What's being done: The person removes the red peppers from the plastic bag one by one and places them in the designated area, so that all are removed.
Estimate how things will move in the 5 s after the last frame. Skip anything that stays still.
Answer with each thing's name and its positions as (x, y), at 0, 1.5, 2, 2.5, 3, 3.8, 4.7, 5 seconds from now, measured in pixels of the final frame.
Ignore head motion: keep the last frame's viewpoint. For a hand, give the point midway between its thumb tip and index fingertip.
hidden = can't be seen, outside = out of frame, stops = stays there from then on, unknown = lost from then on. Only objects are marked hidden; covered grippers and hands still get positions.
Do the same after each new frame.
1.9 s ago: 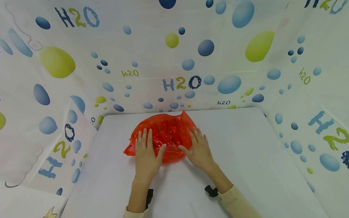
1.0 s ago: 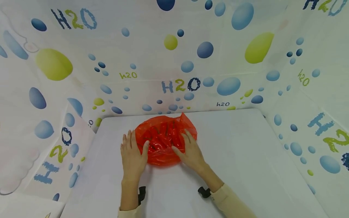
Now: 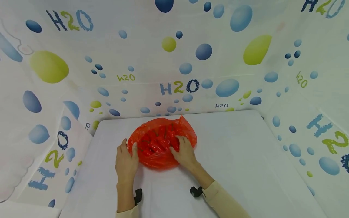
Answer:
red pepper: (174, 141) (176, 137) (178, 133) (184, 130) (196, 128) (209, 129) (219, 133) (219, 133)
right hand: (169, 142) (174, 140) (177, 138) (183, 135) (194, 134) (206, 134) (216, 137) (217, 137)

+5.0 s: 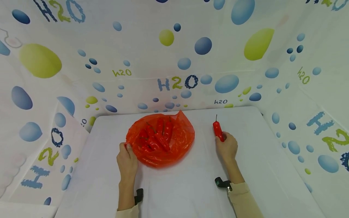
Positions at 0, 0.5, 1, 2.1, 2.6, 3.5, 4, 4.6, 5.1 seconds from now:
right hand: (216, 134) (216, 135) (215, 135) (206, 127) (181, 134) (164, 141) (162, 144) (161, 146) (162, 147)

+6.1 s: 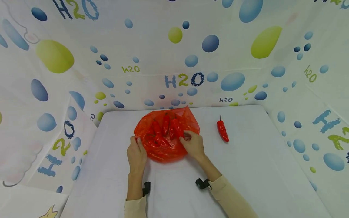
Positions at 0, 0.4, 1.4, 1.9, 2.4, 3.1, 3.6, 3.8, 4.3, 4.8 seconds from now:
red pepper: (178, 128) (184, 126) (203, 125) (209, 127) (214, 130) (216, 131) stops
right hand: (177, 135) (183, 132) (200, 132) (207, 134) (211, 135) (215, 137) (219, 137) (221, 137) (215, 133) (200, 131)

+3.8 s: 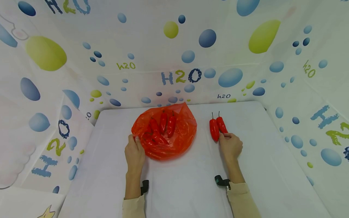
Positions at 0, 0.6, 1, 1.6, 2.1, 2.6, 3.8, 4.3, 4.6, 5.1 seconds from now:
right hand: (219, 134) (213, 131) (198, 128) (184, 130) (176, 134) (167, 138) (163, 147) (164, 149) (164, 148) (163, 146)

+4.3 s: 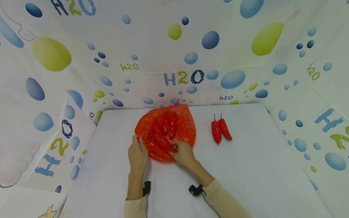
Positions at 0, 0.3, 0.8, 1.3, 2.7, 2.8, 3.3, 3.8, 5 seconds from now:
red pepper: (164, 144) (164, 143) (163, 141) (165, 140) (178, 129) (179, 129) (186, 127) (192, 126) (204, 128)
right hand: (166, 150) (166, 149) (165, 147) (167, 145) (180, 137) (182, 136) (188, 135) (192, 135) (203, 136)

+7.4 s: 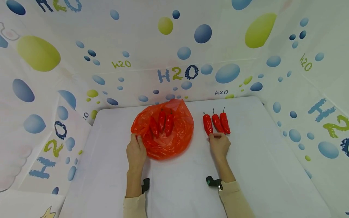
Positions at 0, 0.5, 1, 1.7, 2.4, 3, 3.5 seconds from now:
right hand: (208, 134) (192, 133) (178, 132) (161, 139) (154, 142) (152, 146) (155, 148)

